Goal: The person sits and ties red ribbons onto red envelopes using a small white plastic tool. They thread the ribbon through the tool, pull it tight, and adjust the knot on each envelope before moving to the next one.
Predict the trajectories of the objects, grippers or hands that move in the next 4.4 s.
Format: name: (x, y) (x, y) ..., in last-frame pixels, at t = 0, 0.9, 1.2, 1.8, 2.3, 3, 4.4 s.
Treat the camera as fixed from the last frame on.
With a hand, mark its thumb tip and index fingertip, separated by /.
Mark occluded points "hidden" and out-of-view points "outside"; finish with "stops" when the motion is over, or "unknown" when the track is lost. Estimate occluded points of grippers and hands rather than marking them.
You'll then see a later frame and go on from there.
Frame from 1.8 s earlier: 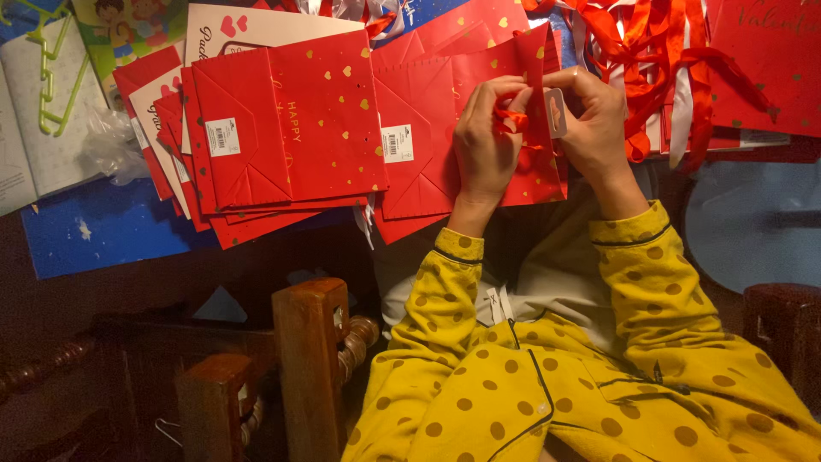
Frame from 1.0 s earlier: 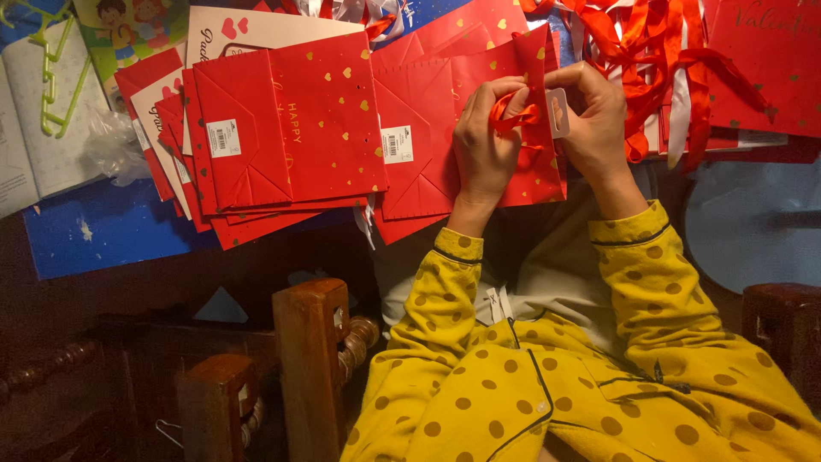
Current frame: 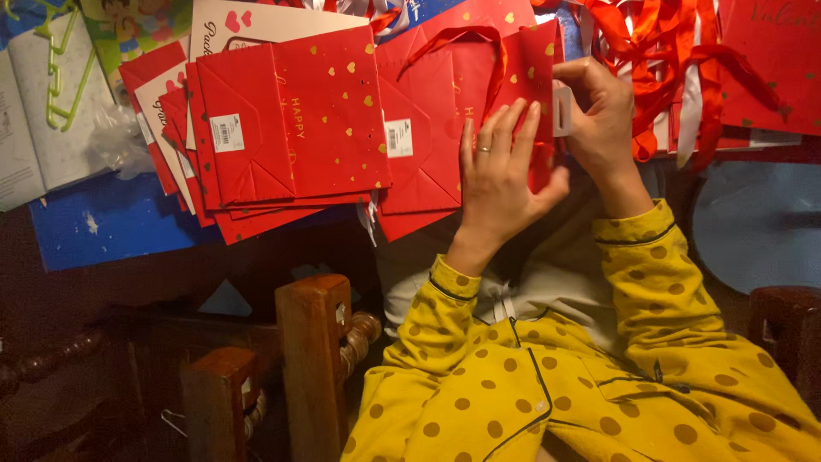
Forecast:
red Valentine gift bag: (470, 118) (460, 79) stops
red ribbon: (472, 36) (487, 26) (478, 39) (470, 41) (475, 41) (469, 63) (547, 82)
left hand: (559, 168)/(531, 105) (554, 107)/(521, 96) (538, 100)/(521, 99) stops
right hand: (552, 81)/(550, 76) (544, 101)/(547, 91) (553, 82)/(558, 87) (544, 97)/(552, 90) (544, 88)/(551, 80) (543, 96)/(546, 83) (569, 74)/(574, 76)

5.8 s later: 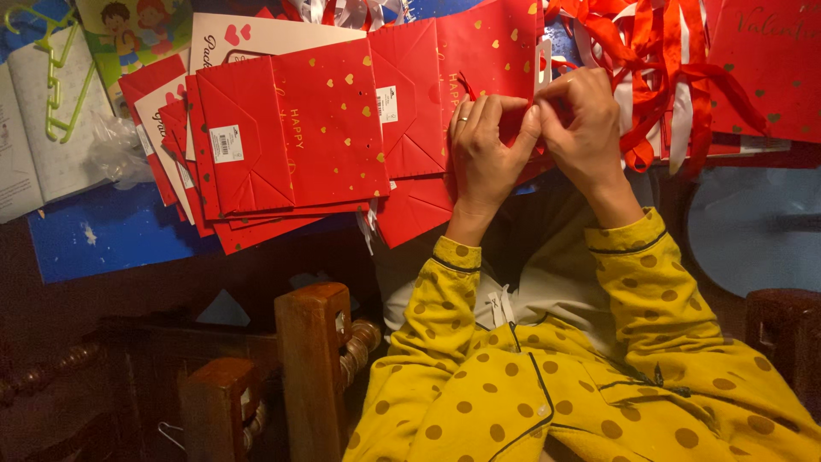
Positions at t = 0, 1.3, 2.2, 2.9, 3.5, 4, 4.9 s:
red Valentine gift bag: (457, 90) (457, 89) (456, 90) (458, 91) (458, 90) (469, 83) (496, 66)
left hand: (534, 110)/(519, 106) (537, 111)/(520, 105) (522, 106)/(516, 93) (523, 107)/(521, 94) (566, 129)/(531, 81) (537, 145)/(518, 139) (568, 148)/(564, 120)
right hand: (540, 101)/(545, 96) (540, 109)/(549, 103) (541, 106)/(544, 95) (544, 111)/(543, 98) (557, 86)/(555, 70) (560, 85)/(544, 68) (593, 94)/(567, 85)

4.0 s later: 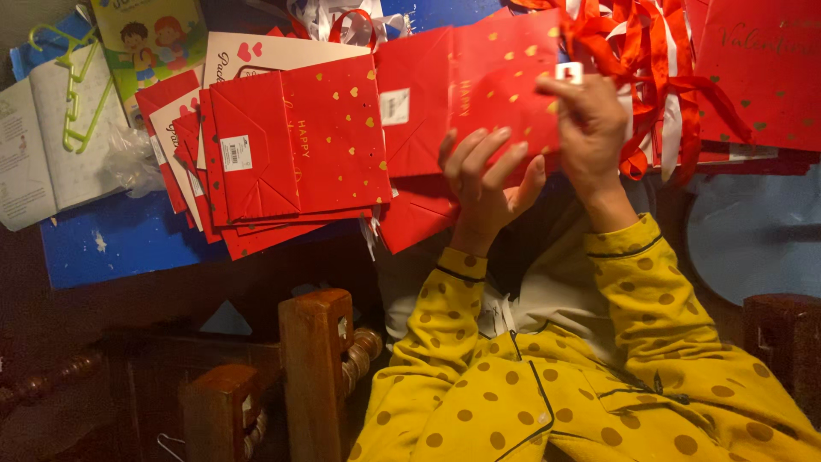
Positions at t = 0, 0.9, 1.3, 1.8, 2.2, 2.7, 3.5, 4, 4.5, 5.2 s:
red Valentine gift bag: (470, 96) (495, 80) (482, 70) (475, 68) (472, 73) (469, 66) (472, 68) stops
red ribbon: hidden hidden (547, 167) (517, 106) (520, 108) (510, 104) (508, 109) (502, 109) (498, 106) (504, 98)
left hand: (536, 155)/(516, 149) (566, 158)/(561, 131) (547, 135)/(522, 92) (508, 117)/(511, 88) (517, 116)/(514, 106) (501, 114)/(496, 111) (499, 118)/(501, 116) (522, 107)/(520, 82) (512, 100)/(506, 96) (503, 95)/(506, 93)
right hand: (556, 98)/(541, 82) (589, 107)/(564, 99) (574, 99)/(546, 80) (530, 108)/(537, 71) (542, 118)/(541, 78) (542, 113)/(550, 103) (538, 113)/(560, 78) (544, 105)/(561, 94) (540, 104)/(536, 99) (534, 98)/(531, 91)

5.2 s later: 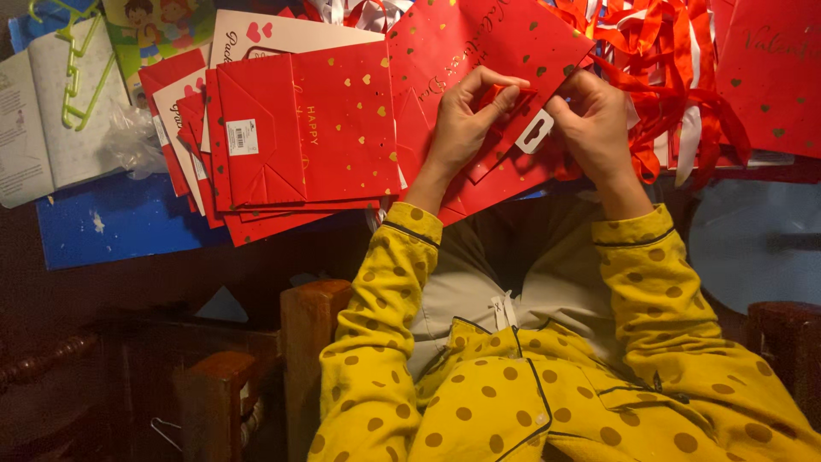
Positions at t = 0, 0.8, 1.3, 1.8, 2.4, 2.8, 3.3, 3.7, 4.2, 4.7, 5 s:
red ribbon: (516, 92) (499, 86) (496, 89) (491, 80) (488, 83) (498, 85) (506, 78) (499, 83) (515, 87) stops
left hand: (515, 89)/(518, 88) (479, 74)/(483, 76) (525, 99)/(521, 88) (517, 90)/(511, 70) (504, 73)/(507, 74) (522, 87)/(519, 84) (532, 95)/(517, 73) (516, 80)/(513, 82) (537, 91)/(526, 79) (533, 90)/(525, 88) (536, 95)/(533, 91)
right hand: (546, 94)/(543, 86) (540, 121)/(551, 110) (541, 124)/(540, 108) (543, 112)/(547, 102) (542, 111)/(546, 102) (540, 111)/(543, 105) (547, 104)/(551, 98) (551, 104)/(552, 98) (544, 107)/(554, 93) (547, 102)/(552, 89) (548, 98)/(556, 92)

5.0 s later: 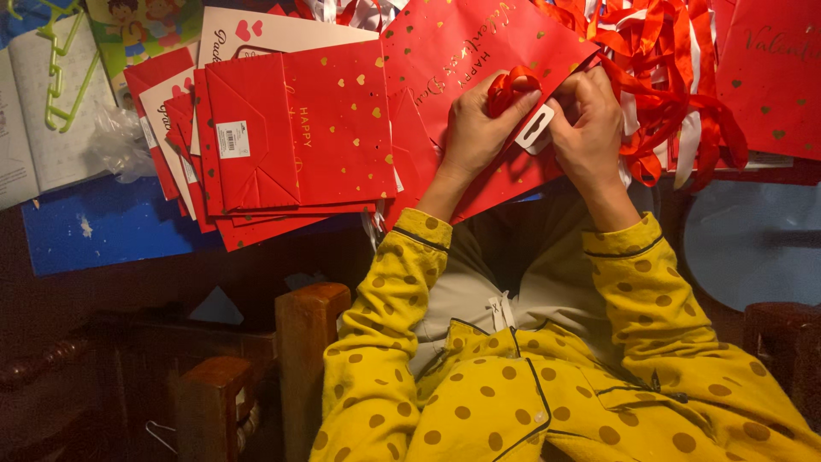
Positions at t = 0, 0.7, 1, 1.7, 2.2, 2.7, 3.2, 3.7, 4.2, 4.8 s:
red ribbon: (511, 86) (510, 86) (501, 84) (472, 67) (460, 52) (460, 52) (472, 58) (477, 58) stops
left hand: (533, 95)/(530, 90) (534, 91)/(528, 88) (526, 83)/(521, 79) (503, 64)/(463, 27) (526, 99)/(491, 117) (510, 92)/(497, 100) (523, 100)/(517, 88) (528, 107)/(518, 95) (527, 104)/(525, 95) (532, 106)/(522, 104)
right hand: (545, 97)/(553, 91) (554, 96)/(558, 91) (555, 93)/(553, 91) (552, 91)/(566, 59) (542, 97)/(550, 85) (517, 129)/(527, 102) (528, 119)/(546, 81) (533, 108)/(543, 87) (544, 106)/(546, 91) (547, 104)/(557, 96)

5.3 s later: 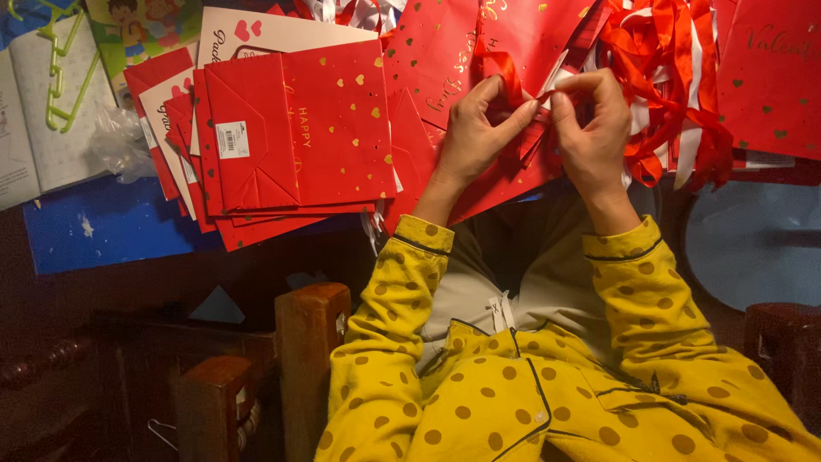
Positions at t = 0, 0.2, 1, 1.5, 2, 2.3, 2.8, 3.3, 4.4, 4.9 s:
red ribbon: (503, 71) (502, 70) (519, 79) (514, 80) (519, 79) (519, 79) (499, 115) (504, 117) hidden hidden
right hand: (556, 92)/(563, 86) (537, 106)/(549, 97) (538, 110)/(549, 104) (538, 107)/(548, 101) (540, 109)/(554, 92) (537, 111)/(548, 111) (536, 113)/(551, 101) (547, 102)/(560, 92) (533, 107)/(551, 105) (547, 109)/(549, 97)

